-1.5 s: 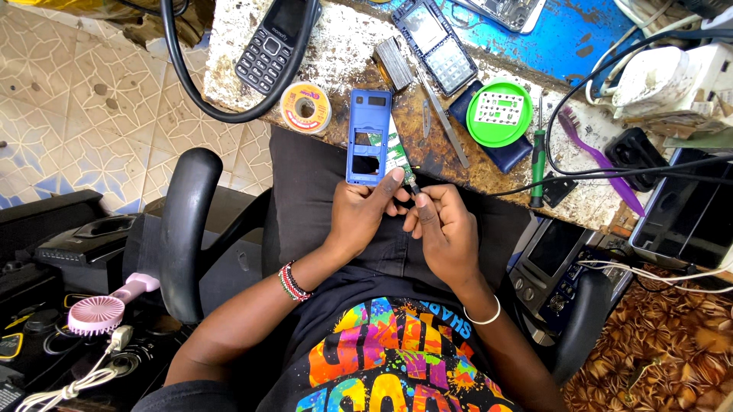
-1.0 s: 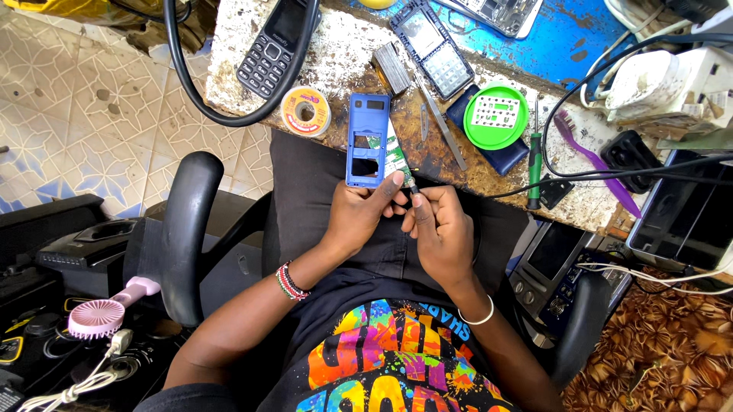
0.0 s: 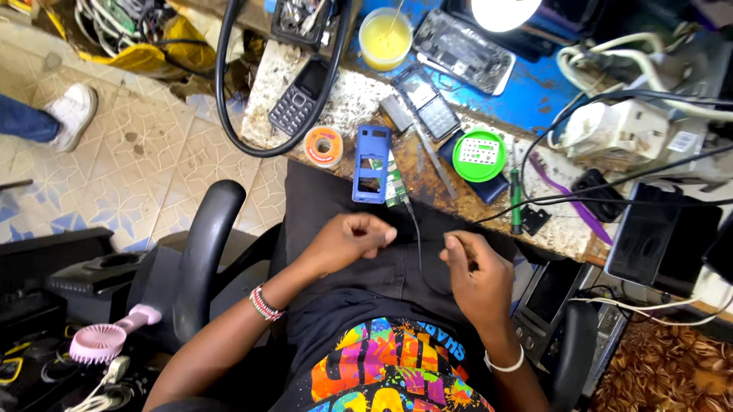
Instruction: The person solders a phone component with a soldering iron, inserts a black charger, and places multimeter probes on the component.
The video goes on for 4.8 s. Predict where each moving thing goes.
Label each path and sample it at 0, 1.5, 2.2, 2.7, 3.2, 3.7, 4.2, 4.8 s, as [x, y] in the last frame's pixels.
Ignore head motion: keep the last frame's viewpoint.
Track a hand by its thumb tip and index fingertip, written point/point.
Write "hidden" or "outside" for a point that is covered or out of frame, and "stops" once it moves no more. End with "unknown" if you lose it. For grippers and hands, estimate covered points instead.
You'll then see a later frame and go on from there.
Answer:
yellow multimeter: hidden hidden hidden outside outside outside [145, 257] [398, 325]
grey probe with red lead: hidden hidden hidden [327, 375] hidden hidden [420, 316] [494, 351]
right hand: [454, 240]/[447, 234] [482, 273]/[471, 262] unknown

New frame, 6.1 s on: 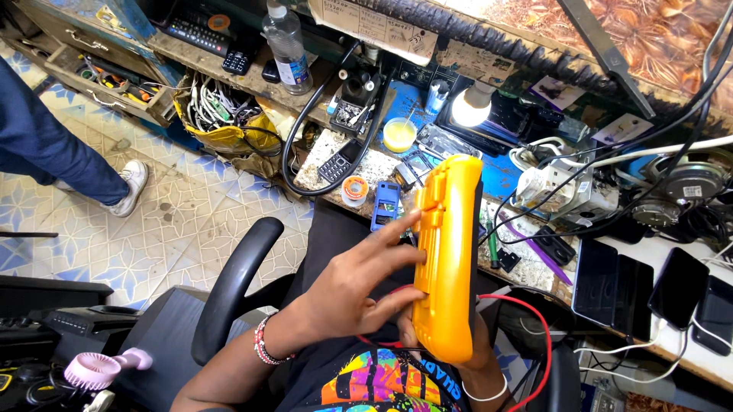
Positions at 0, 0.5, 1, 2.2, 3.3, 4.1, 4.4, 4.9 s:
yellow multimeter: [447, 259] [422, 259] [325, 101] outside hidden hidden hidden hidden
grey probe with red lead: [487, 298] [472, 324] [429, 326] [402, 317] [359, 284] [376, 252] [374, 238] [375, 235]
grey probe with black lead: hidden hidden hidden hidden [425, 268] [453, 233] stops
left hand: [419, 295]/[423, 261] [364, 221]/[371, 230] [325, 103]/[346, 103] outside [370, 270]/[379, 269] [401, 232]/[402, 220] stops
right hand: [453, 358]/[413, 351] [434, 300]/[411, 264] [408, 300]/[429, 235] [375, 293]/[365, 281] [443, 292]/[415, 254] [422, 223]/[416, 221] stops

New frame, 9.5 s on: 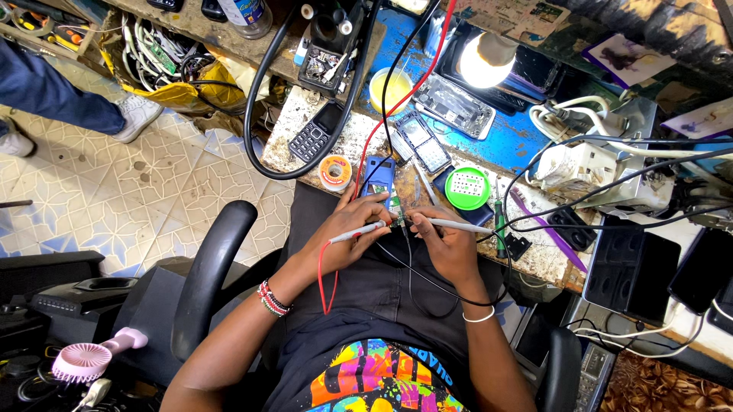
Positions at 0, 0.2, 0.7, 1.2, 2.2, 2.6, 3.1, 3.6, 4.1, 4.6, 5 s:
black charger cable: [409, 247] [409, 247] [403, 228] [401, 229] [404, 238] stops
grey probe with red lead: [359, 231] [359, 231] [357, 235] [358, 245] [371, 233] stops
grey probe with black lead: [456, 224] [458, 233] [405, 260] [412, 252] [453, 234] stops
right hand: [416, 217]/[411, 213] [418, 214]/[410, 204] [400, 228]/[408, 220] [406, 220]/[413, 205] [417, 217]/[414, 209] [417, 214]/[413, 207] [415, 216]/[409, 208] stops

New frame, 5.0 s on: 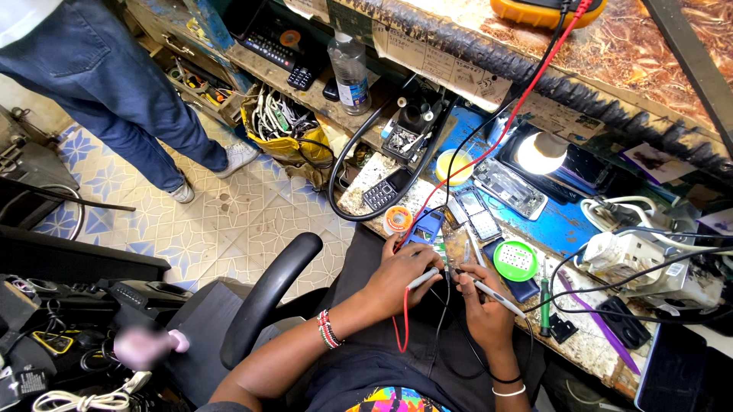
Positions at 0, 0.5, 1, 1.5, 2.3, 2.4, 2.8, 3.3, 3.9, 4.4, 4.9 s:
grey probe with black lead: [495, 296] [496, 296] [497, 297] [494, 294] [495, 295] [495, 295] [495, 296] [495, 296] [494, 295] [498, 296] [508, 279]
right hand: [464, 276]/[461, 268] [468, 281]/[470, 274] [471, 280]/[470, 272] [470, 277]/[470, 269] [471, 278]/[470, 270] [470, 278]/[470, 270] [470, 277]/[469, 271] [471, 278]/[470, 270] [468, 280]/[468, 271] [469, 280]/[469, 271] [477, 268]/[471, 264]

